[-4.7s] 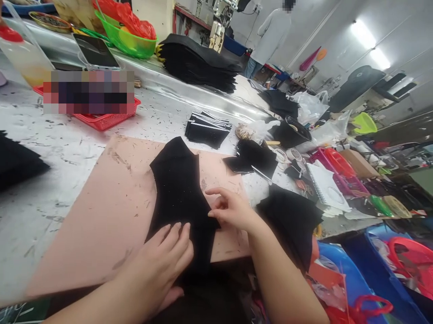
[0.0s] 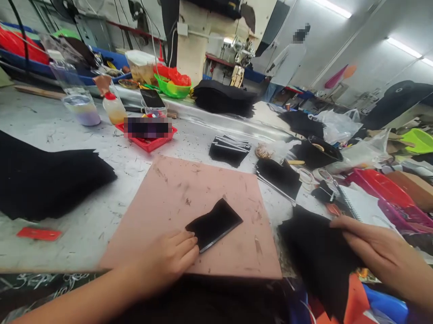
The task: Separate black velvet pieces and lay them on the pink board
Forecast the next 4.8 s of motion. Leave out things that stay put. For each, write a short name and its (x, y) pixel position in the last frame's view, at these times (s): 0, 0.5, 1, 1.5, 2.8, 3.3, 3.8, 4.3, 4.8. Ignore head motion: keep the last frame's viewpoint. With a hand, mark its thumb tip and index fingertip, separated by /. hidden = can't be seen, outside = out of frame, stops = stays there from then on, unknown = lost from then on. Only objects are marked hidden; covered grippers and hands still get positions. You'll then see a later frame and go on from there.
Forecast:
large curved black velvet piece: (321, 252) (227, 279) (222, 276) (223, 272) (240, 265) (242, 265) (243, 268) (241, 255) hidden
small white-edged black velvet piece: hidden hidden hidden hidden hidden hidden hidden (223, 152) (203, 227)
left hand: (192, 256)/(199, 254) (192, 269)/(201, 256) (191, 275)/(200, 262) (198, 274)/(205, 259) (221, 261)/(226, 249) (221, 262)/(236, 246) (226, 251)/(243, 238) (228, 254)/(239, 242) (199, 213)/(197, 216)
right hand: (328, 232)/(315, 235) (214, 251)/(215, 254) (212, 248)/(214, 252) (223, 243)/(226, 243) (245, 227)/(244, 224) (248, 220)/(250, 224) (249, 214)/(252, 214) (213, 152)/(214, 146) (209, 211)/(202, 211)

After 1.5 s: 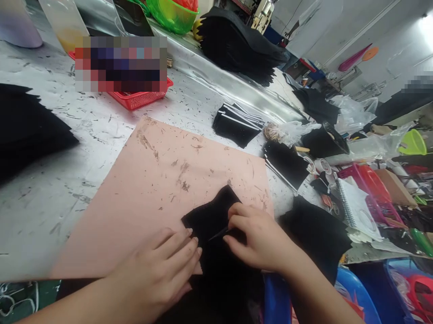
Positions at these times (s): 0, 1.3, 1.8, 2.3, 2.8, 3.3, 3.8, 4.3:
small white-edged black velvet piece: (210, 216) (214, 209) (214, 208) (212, 207) (208, 207) hidden hidden hidden
large curved black velvet piece: (227, 274) (243, 263) (245, 261) (245, 263) (242, 247) hidden hidden hidden
small white-edged black velvet piece: hidden hidden hidden hidden (230, 124) (214, 234) (223, 232) (226, 229)
left hand: (195, 278)/(203, 258) (219, 255)/(226, 241) (219, 255)/(236, 236) (225, 242)/(243, 227) (229, 246)/(240, 232) (209, 213)/(201, 213) (207, 247)/(213, 251) (211, 252)/(216, 260)
right hand: (226, 238)/(229, 238) (250, 218)/(250, 215) (254, 210)/(257, 215) (255, 204)/(259, 204) (218, 122)/(219, 114) (225, 212)/(215, 211) (222, 244)/(214, 255) (233, 250)/(222, 260)

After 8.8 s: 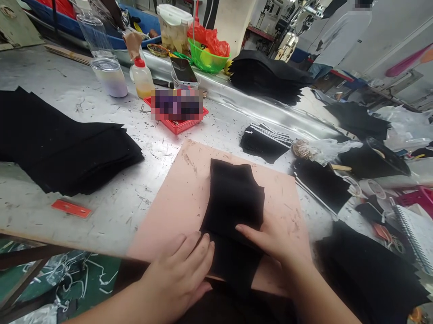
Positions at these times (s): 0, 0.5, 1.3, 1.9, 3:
small white-edged black velvet piece: (233, 261) (237, 256) (239, 257) (234, 251) (227, 250)
left hand: (213, 279)/(215, 247) (215, 288)/(216, 247) (234, 285)/(240, 251) (241, 284)/(250, 261) (243, 285)/(253, 260)
right hand: (237, 222)/(233, 204) (240, 222)/(237, 206) (263, 232)/(257, 212) (262, 227)/(259, 211) (278, 243)/(267, 239)

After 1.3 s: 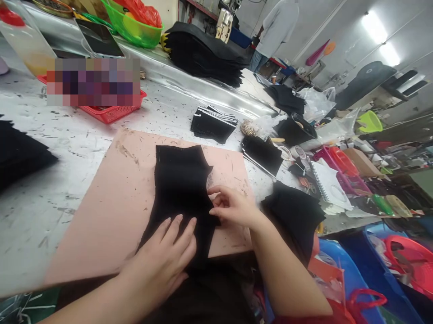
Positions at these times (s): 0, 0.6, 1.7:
small white-edged black velvet piece: (193, 243) (187, 240) (180, 240)
left hand: (191, 270)/(195, 236) (197, 267)/(206, 242) (200, 266)/(209, 240)
right hand: (211, 212)/(206, 196) (212, 208)/(208, 195) (226, 218)/(217, 217)

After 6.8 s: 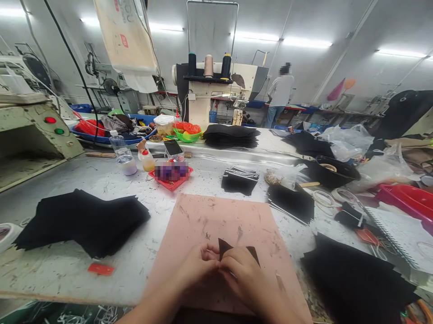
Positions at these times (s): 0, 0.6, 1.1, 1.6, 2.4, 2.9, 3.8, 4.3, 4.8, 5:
small white-edged black velvet piece: (237, 254) (240, 255) (242, 255) (242, 255) (240, 254) (233, 250) (196, 205) (193, 203) (189, 200) (189, 201)
left hand: (225, 264)/(218, 254) (219, 267)/(215, 252) (220, 265)/(216, 252) (220, 266)/(216, 252) (223, 262)/(217, 250) (218, 259)/(216, 247) (184, 195)/(181, 194) unknown
right hand: (224, 264)/(220, 271) (228, 267)/(222, 275) (231, 266)/(225, 273) (231, 265)/(225, 274) (233, 267)/(227, 273) (236, 262)/(238, 267) outside (281, 200)/(281, 195) (284, 202)/(279, 196) (282, 201)/(277, 199)

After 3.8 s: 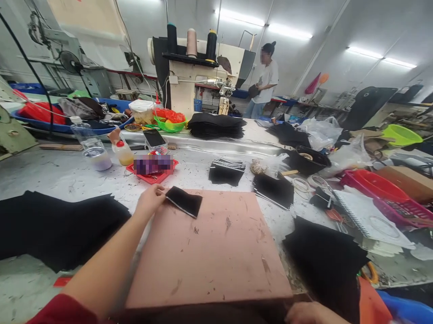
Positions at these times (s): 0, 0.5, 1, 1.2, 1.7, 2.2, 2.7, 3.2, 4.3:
small white-edged black velvet piece: (183, 201) (180, 199) (175, 197) stops
small white-edged black velvet piece: (273, 189) (275, 184) (274, 186) (276, 187) (242, 266) (240, 252) (239, 254) (243, 255) (239, 251)
right hand: outside (267, 190)/(267, 185) (270, 193)/(265, 187) (268, 191)/(264, 190) (234, 247)/(227, 247) (226, 260)/(222, 268) (226, 262)/(220, 268) (229, 262)/(223, 267) (258, 246)/(255, 251)

